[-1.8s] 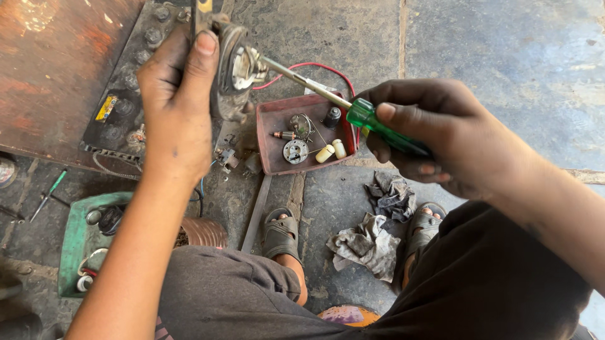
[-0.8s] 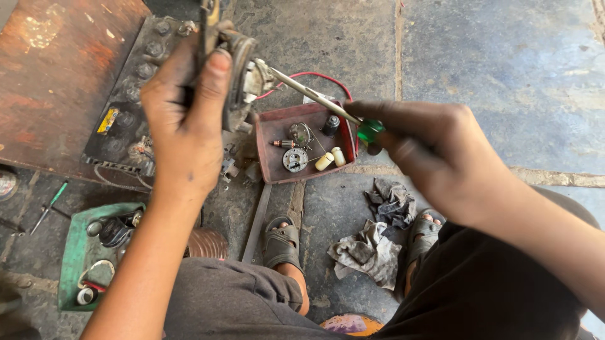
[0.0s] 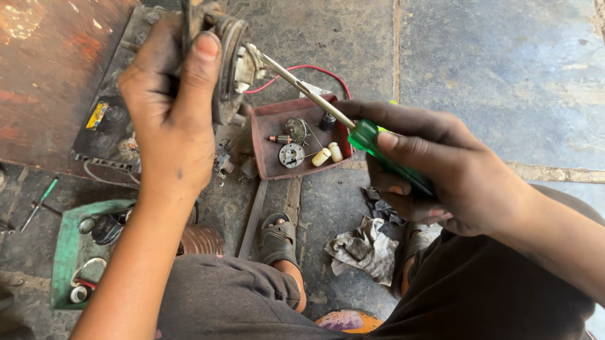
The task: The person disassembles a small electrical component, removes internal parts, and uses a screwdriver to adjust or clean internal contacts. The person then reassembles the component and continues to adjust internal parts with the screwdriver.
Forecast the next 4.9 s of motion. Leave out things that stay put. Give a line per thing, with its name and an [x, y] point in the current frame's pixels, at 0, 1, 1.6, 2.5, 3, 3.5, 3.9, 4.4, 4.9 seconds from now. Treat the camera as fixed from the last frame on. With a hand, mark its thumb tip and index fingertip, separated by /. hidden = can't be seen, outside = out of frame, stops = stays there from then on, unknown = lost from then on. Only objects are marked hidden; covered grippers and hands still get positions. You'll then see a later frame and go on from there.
round metal electrical component with bracket: [227, 66] [246, 77] [229, 65] [218, 59] [225, 67] [214, 56] [200, 50] [211, 44] [212, 55]
green-handled screwdriver: [354, 128] [372, 119] [383, 116] [384, 122] [380, 129] [389, 128] [396, 119] [402, 113] [400, 138]
left hand: [216, 43]/[221, 51] [226, 51]/[236, 51] [203, 44]/[210, 52] [180, 30]/[201, 24] [196, 61]/[200, 68] [167, 56]/[171, 70] [149, 73]/[160, 80] [183, 46]/[189, 55] [169, 65]/[175, 63]
right hand: [381, 146]/[335, 113] [396, 155]/[365, 105] [428, 125]/[380, 113] [429, 134]/[379, 117] [415, 163]/[389, 100] [448, 145]/[386, 111] [441, 156]/[421, 86] [458, 138]/[404, 103] [440, 159]/[403, 112]

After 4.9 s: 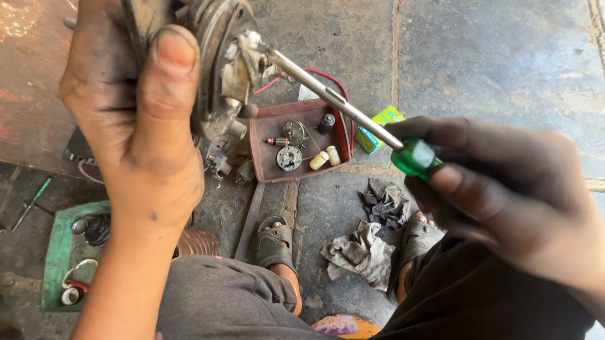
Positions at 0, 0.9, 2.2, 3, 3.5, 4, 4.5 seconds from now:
round metal electrical component with bracket: [219, 66] [241, 65] [255, 49] [242, 46] [241, 33] [235, 10] [239, 5]
green-handled screwdriver: [398, 147] [399, 146] [397, 103] [409, 123] [416, 114] [424, 107] [432, 99]
left hand: [180, 76]/[183, 72] [217, 61]/[224, 52] [223, 26]/[230, 16] [205, 22]/[219, 33] [203, 10]/outside outside outside
right hand: [435, 169]/[400, 122] [442, 167]/[410, 145] [420, 147]/[400, 82] [466, 139]/[399, 141] [469, 142]/[411, 136] [478, 138]/[414, 124] [495, 128]/[425, 106]

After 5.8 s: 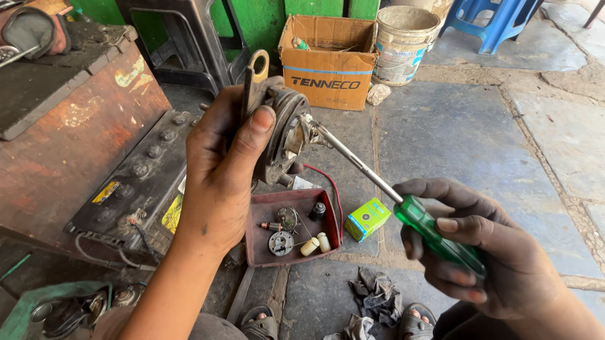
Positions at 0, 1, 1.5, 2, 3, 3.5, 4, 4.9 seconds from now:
round metal electrical component with bracket: [281, 132] [281, 147] [283, 143] [281, 145] [291, 148] [284, 141] [290, 141] [291, 147]
green-handled screwdriver: [400, 201] [405, 208] [396, 210] [389, 211] [411, 204] [405, 202] [408, 197] [420, 203]
left hand: [267, 112]/[277, 112] [268, 127]/[281, 118] [269, 128]/[278, 115] [276, 133]/[279, 130] [281, 137]/[289, 131] [277, 135]/[283, 116] [284, 129]/[290, 123] [278, 138]/[287, 124]
right hand: [450, 225]/[404, 197] [427, 233]/[418, 193] [429, 231]/[406, 206] [415, 236]/[410, 197] [426, 228]/[425, 177] [447, 223]/[439, 195] [432, 234]/[433, 210] [446, 232]/[471, 198]

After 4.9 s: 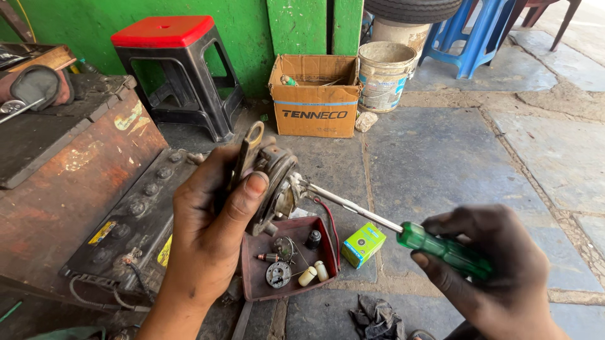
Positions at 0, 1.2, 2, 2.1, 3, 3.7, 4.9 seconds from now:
round metal electrical component with bracket: [273, 187] [291, 196] [358, 231] [358, 233] [331, 209] [318, 224] [308, 215]
green-handled screwdriver: [401, 230] [446, 247] [438, 232] [444, 233] [363, 179] [343, 193] hidden
left hand: [260, 180]/[269, 166] [270, 180]/[287, 171] [349, 228]/[356, 212] [352, 230]/[353, 215] [321, 212]/[326, 195] [310, 203]/[319, 206] [289, 191]/[303, 192]
right hand: [427, 257]/[446, 223] [398, 272]/[423, 282] [393, 256]/[410, 227] [395, 257]/[411, 228] [361, 214]/[359, 220] [350, 222]/[349, 226] outside/[566, 312]

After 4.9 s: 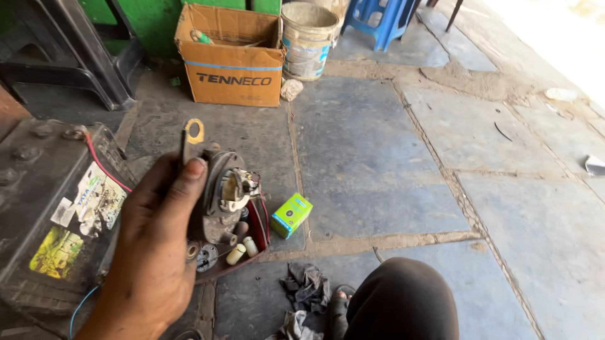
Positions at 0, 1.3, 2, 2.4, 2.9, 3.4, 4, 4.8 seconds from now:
round metal electrical component with bracket: [222, 194] [152, 178] [146, 174] [143, 173] [149, 169] [154, 165] [149, 165] [131, 172]
green-handled screwdriver: hidden [267, 195] [278, 210] [283, 212] [289, 207] [297, 203] [295, 199] [290, 189]
left hand: [195, 167]/[214, 167] [114, 153]/[137, 148] [107, 149]/[131, 147] [108, 147]/[134, 148] [114, 147]/[137, 146] [120, 140]/[146, 140] [130, 149]/[150, 147] [108, 148]/[125, 141]
right hand: [436, 306]/[467, 268] [297, 222]/[284, 186] [301, 237]/[290, 199] [305, 238]/[296, 199] [312, 235]/[303, 193] [319, 232]/[313, 190] [334, 204]/[317, 194] [340, 209]/[366, 171]

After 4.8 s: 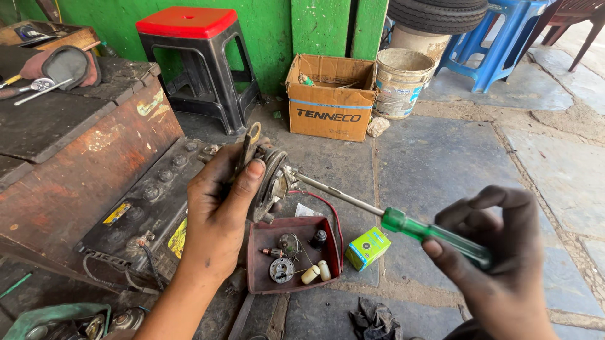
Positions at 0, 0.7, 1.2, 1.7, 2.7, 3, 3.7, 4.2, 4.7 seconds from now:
round metal electrical component with bracket: [268, 181] [265, 177] [275, 186] [280, 191] [269, 182] [272, 183] [268, 182] [263, 179] [264, 178]
left hand: [261, 162]/[267, 159] [252, 154]/[263, 156] [265, 163]/[274, 171] [269, 171]/[278, 175] [258, 164]/[267, 162] [265, 166]/[270, 169] [257, 167]/[263, 166] [251, 159]/[259, 160] [249, 163]/[254, 157]
right hand: [435, 242]/[465, 210] [438, 219]/[425, 194] [442, 215]/[424, 193] [469, 207]/[430, 186] [437, 223]/[458, 155] [466, 214]/[432, 166] [442, 216]/[433, 170] [439, 220]/[426, 173] [435, 217]/[417, 175]

